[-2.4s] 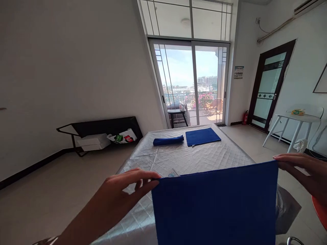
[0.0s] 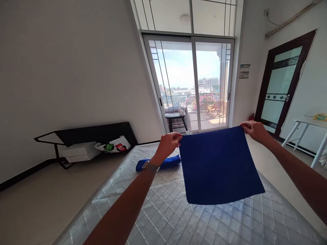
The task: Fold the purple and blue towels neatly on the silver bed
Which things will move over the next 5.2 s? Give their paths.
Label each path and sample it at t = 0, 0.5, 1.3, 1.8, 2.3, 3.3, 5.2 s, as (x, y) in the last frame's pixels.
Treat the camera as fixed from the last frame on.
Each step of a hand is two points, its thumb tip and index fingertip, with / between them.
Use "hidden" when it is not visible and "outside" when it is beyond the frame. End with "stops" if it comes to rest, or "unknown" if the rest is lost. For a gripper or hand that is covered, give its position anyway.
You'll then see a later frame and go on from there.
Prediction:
blue towel: (219, 167) (206, 132) (207, 157) stops
blue towel: (161, 164) (161, 164) (161, 164) (161, 164) (142, 203) outside outside
left hand: (182, 136)/(183, 137) (181, 133)/(182, 132) (189, 176)/(191, 176) outside/(150, 241) (126, 241)/(136, 221) unknown
right hand: (242, 126)/(238, 126) (233, 125)/(231, 124) (236, 163)/(234, 164) (176, 162)/(177, 154) (160, 228)/(142, 222) unknown

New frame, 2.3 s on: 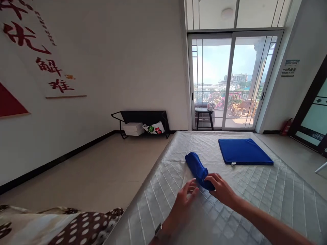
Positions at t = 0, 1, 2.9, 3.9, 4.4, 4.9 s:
blue towel: (198, 169) outside (229, 219) (225, 216) (223, 213) (223, 213)
left hand: (196, 187)/(197, 179) outside (138, 164)/(139, 160) outside/(144, 244) (178, 180)/(179, 175) (179, 177)/(176, 170)
right hand: (212, 189)/(203, 180) outside outside outside (255, 187)/(249, 180) (264, 180)/(262, 172)

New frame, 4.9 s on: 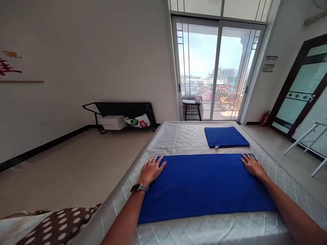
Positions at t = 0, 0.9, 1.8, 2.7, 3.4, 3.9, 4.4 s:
right hand: (240, 159)/(240, 153) (178, 165)/(180, 157) (235, 155)/(236, 149) (240, 157)/(242, 152) (189, 163)/(189, 156) (236, 158)/(236, 152) (235, 157)/(234, 151)

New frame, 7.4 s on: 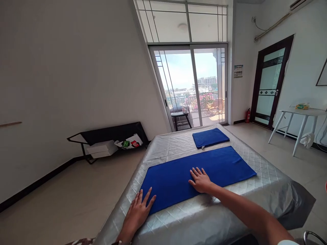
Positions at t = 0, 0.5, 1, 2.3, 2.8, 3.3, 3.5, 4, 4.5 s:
right hand: (189, 179)/(190, 169) (241, 162)/(241, 156) (204, 167)/(204, 160) (227, 149)/(227, 145) (244, 165)/(244, 163) (252, 171)/(252, 173) (250, 172)/(248, 170) (249, 165)/(246, 163) (232, 148)/(232, 150)

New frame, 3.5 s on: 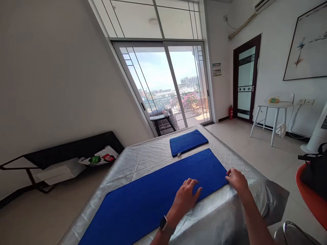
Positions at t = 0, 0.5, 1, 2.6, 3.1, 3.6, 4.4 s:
blue towel: (161, 190) (163, 188) (161, 191) (143, 214) (133, 214) (95, 210) outside
left hand: (199, 187)/(199, 184) (224, 176)/(224, 176) (227, 179)/(229, 180) unknown
right hand: (227, 176)/(226, 174) (225, 169)/(223, 167) (210, 151)/(211, 152) (108, 195)/(103, 199) (102, 192)/(98, 195) (127, 149)/(131, 146) (168, 159)/(171, 157)

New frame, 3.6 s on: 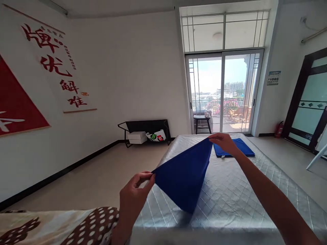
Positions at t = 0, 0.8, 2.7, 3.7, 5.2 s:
blue towel: (188, 174) (228, 213) (207, 189) stops
left hand: (154, 175)/(151, 177) (172, 165)/(159, 166) (174, 195)/(178, 194) (196, 171)/(196, 165) (194, 171)/(194, 165)
right hand: (209, 140)/(208, 138) (282, 162)/(271, 160) (213, 169)/(213, 164) (219, 169)/(222, 164) (219, 170)/(221, 163)

